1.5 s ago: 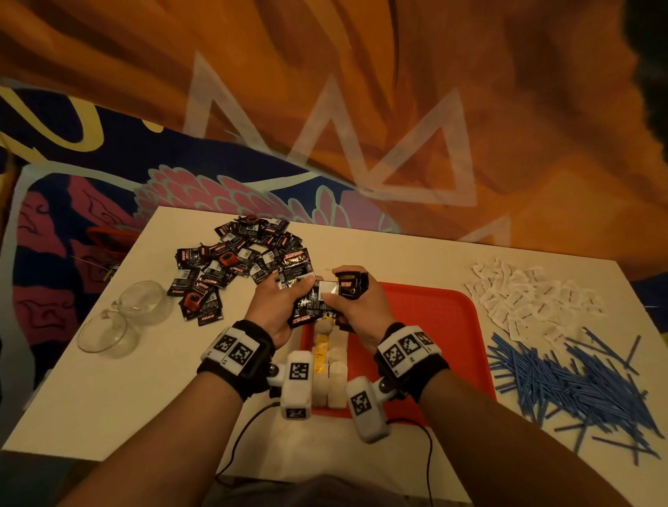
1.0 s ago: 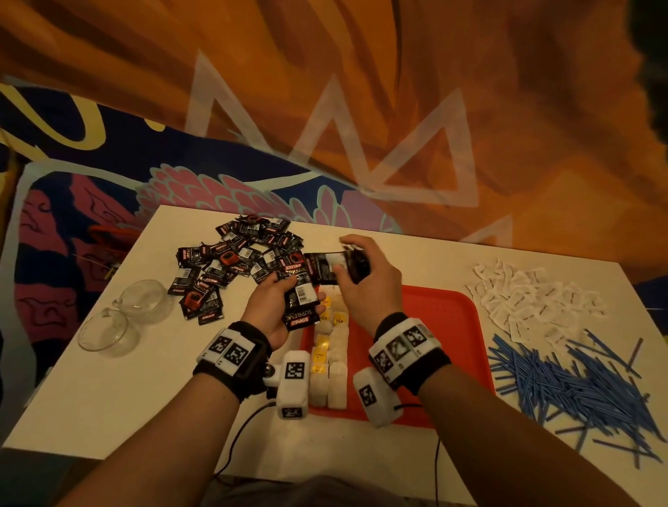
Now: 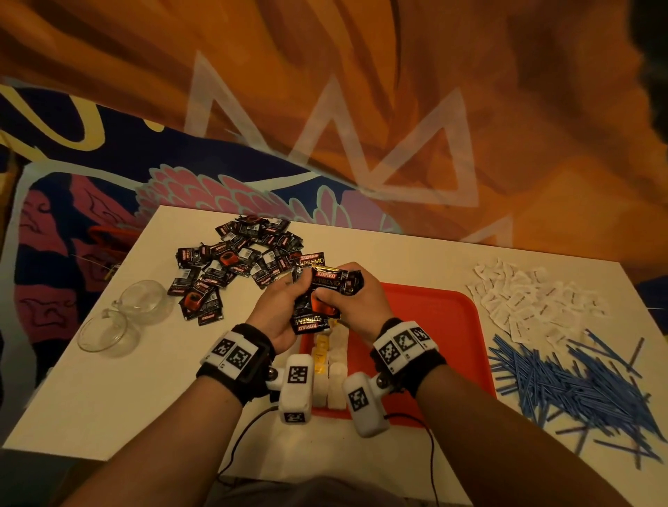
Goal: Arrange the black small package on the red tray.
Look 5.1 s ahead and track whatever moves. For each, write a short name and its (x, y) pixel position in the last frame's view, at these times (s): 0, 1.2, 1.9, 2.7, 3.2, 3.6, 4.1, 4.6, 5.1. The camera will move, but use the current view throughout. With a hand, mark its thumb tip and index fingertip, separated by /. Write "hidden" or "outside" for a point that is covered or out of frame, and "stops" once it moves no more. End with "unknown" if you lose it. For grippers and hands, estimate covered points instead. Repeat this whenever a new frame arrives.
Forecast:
bunch of black sachets: (319, 294) (315, 293) (323, 302) (348, 298) (359, 286) (361, 282) (334, 300) (337, 296) (343, 296)
left hand: (308, 272)/(320, 273) (299, 280)/(305, 271) (315, 282)/(321, 285) (336, 285)/(345, 275) (348, 309)/(358, 299) (354, 289)/(342, 275) (339, 296)/(344, 285) (347, 281)/(359, 275) (357, 274)/(366, 271)
right hand: (315, 293)/(330, 280) (307, 302)/(310, 270) (315, 299)/(324, 281) (360, 249)/(326, 273) (346, 273)/(342, 257) (350, 278)/(344, 254) (323, 342)/(312, 267) (314, 332)/(315, 271) (315, 327)/(320, 263)

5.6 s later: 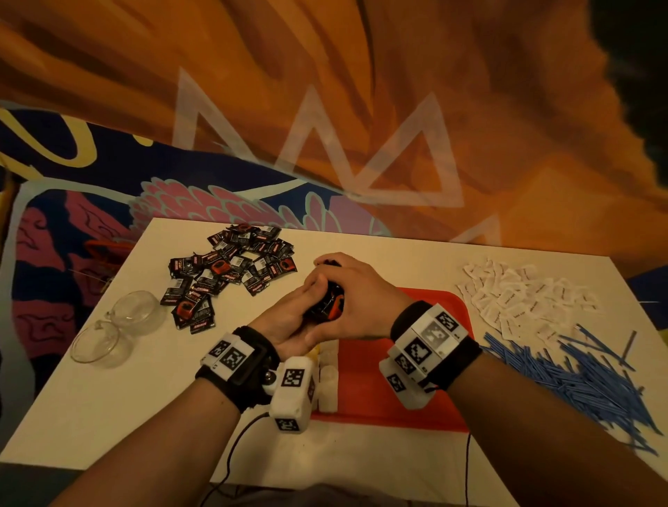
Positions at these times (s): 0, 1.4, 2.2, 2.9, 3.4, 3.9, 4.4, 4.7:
bunch of black sachets: (327, 299) (343, 290) (291, 293) (285, 301) (314, 290) (329, 283) (324, 286) (308, 293)
black coffee sachet: hidden (365, 312) (359, 292) (350, 287) (351, 279) stops
black coffee sachet: hidden hidden hidden hidden hidden (346, 305) (346, 307) (372, 295)
left hand: (330, 275)/(348, 276) (361, 286)/(362, 286) (295, 282)/(307, 289) (293, 297)/(295, 294) (327, 293)/(326, 288) (351, 280)/(348, 285) (344, 284)/(342, 290) (316, 287)/(322, 287)
right hand: (306, 337)/(304, 289) (359, 313)/(363, 308) (362, 293)/(367, 294) (356, 287)/(361, 287) (332, 298)/(336, 296) (354, 309)/(356, 303) (357, 310)/(357, 305) (381, 298)/(382, 296)

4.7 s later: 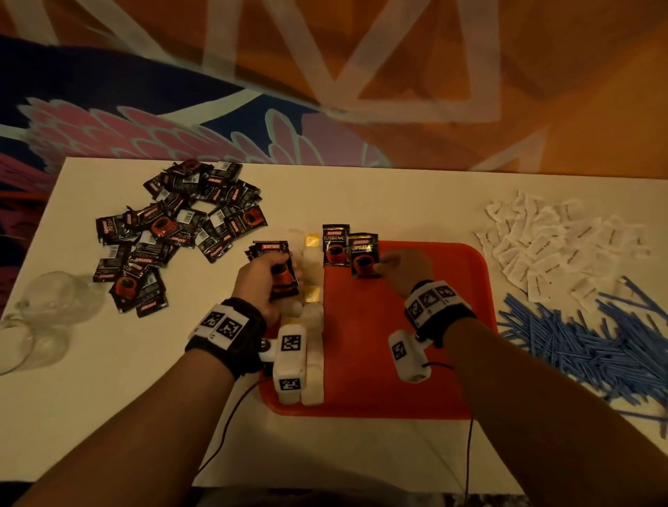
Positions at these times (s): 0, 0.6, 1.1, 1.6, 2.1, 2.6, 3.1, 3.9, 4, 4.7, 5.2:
bunch of black sachets: (274, 268) (260, 274) (273, 270) (302, 264) (282, 256) (252, 275) (245, 275) (262, 275) (271, 271) (292, 258) (294, 251)
black coffee sachet: (364, 255) (361, 245) (363, 246) (363, 237) stops
black coffee sachet: hidden hidden hidden hidden (321, 282) (339, 259) (334, 256) (334, 259) (336, 252) stops
black coffee sachet: hidden hidden hidden hidden hidden hidden hidden hidden hidden (326, 278) (354, 265)
left hand: (286, 258)/(294, 259) (271, 263)/(274, 263) (291, 264)/(287, 260) (325, 251)/(322, 260) (309, 251)/(306, 249) (265, 261)/(269, 263) (259, 261)/(264, 262) (270, 262)/(278, 263) (282, 259)/(282, 259) (316, 250)/(317, 252) (313, 249)/(313, 247)
right hand: (376, 262)/(377, 257) (370, 253)/(375, 249) (372, 252)/(377, 246) (322, 282)/(331, 271) (334, 288)/(337, 279) (353, 267)/(358, 265) (344, 261)/(353, 266) (348, 263)/(355, 267) (341, 262)/(350, 268) (333, 283)/(337, 273) (363, 268)/(366, 262)

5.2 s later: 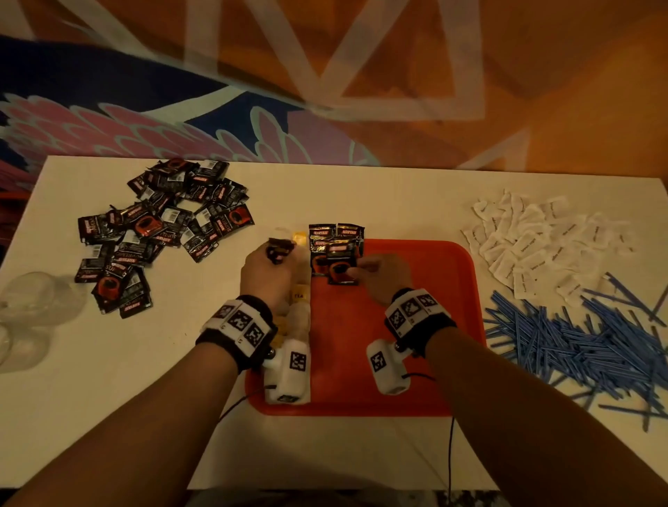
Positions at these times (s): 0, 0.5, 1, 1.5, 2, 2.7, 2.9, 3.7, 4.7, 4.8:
bunch of black sachets: (279, 250) (287, 249) (296, 248) (305, 247) (273, 240) (247, 252) (242, 261) (245, 274) hidden hidden
black coffee sachet: (340, 263) (351, 257) (351, 256) (350, 246) stops
black coffee sachet: hidden hidden hidden hidden (299, 270) (302, 275) (327, 271) (324, 267) stops
black coffee sachet: hidden hidden hidden hidden hidden hidden hidden hidden (322, 276) (340, 270)
left hand: (298, 247)/(298, 245) (312, 271)/(331, 253) (314, 275)/(329, 253) (308, 242)/(310, 258) (297, 239)/(299, 238) (267, 235)/(270, 244) (250, 250)/(255, 255) (254, 257)/(255, 254) (314, 247)/(310, 251) (308, 258)/(314, 254)
right hand: (349, 266)/(353, 260) (359, 262)/(365, 260) (359, 256)/(366, 254) (347, 251)/(355, 253) (307, 275)/(311, 269) (316, 278)/(318, 272) (338, 272)/(343, 267) (331, 266)/(341, 270) (334, 289)/(335, 285) (349, 282)/(351, 277)

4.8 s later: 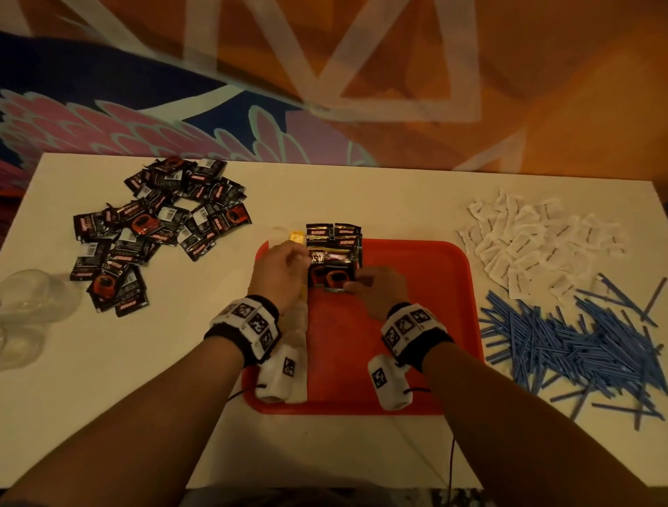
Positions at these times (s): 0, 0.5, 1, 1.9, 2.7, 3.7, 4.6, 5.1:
black coffee sachet: (337, 270) (350, 264) (348, 265) (346, 262) (346, 262) (346, 262) hidden hidden
bunch of black sachets: hidden hidden hidden (213, 230) (198, 299) (202, 303) (251, 305) (311, 319)
left hand: (306, 257)/(311, 253) (311, 283)/(330, 264) (311, 284)/(329, 263) (244, 249)/(237, 222) (195, 317)/(161, 299) (194, 314)/(191, 302) (249, 287)/(261, 274) (297, 321)/(303, 310)
right hand: (347, 281)/(348, 276) (355, 276)/(366, 270) (356, 262)/(365, 254) (326, 276)/(331, 272) (217, 298)/(214, 264) (203, 314)/(200, 291) (250, 311)/(282, 279) (357, 281)/(368, 278)

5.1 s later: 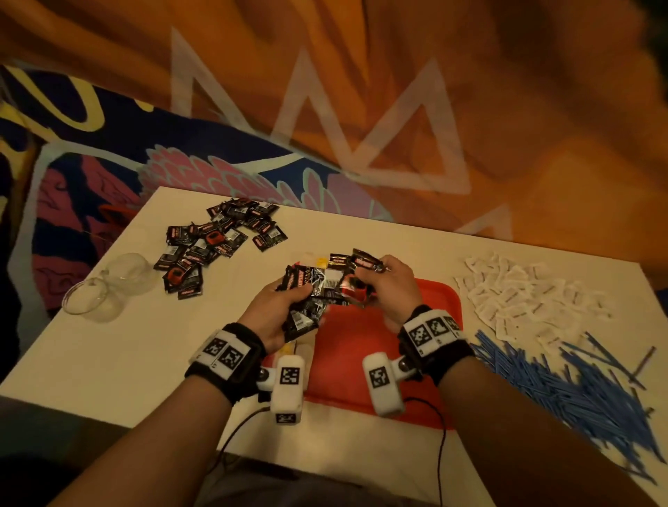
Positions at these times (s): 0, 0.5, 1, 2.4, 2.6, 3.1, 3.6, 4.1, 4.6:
bunch of black sachets: (322, 293) (313, 297) (288, 268) (272, 269) (268, 272) (269, 273) (285, 274) (301, 281) (305, 287)
left hand: (312, 291)/(317, 286) (310, 283)/(323, 287) (284, 246)/(299, 245) (276, 252)/(280, 257) (264, 241)/(270, 260) (269, 259)/(275, 258) (263, 262)/(263, 262) (299, 264)/(306, 267) (305, 277)/(307, 278)
right hand: (357, 273)/(365, 270) (328, 289)/(337, 286) (288, 265)/(294, 260) (279, 271)/(283, 267) (292, 263)/(290, 257) (275, 265)/(295, 263) (295, 275)/(297, 267) (293, 244)/(292, 249) (303, 261)/(296, 243)

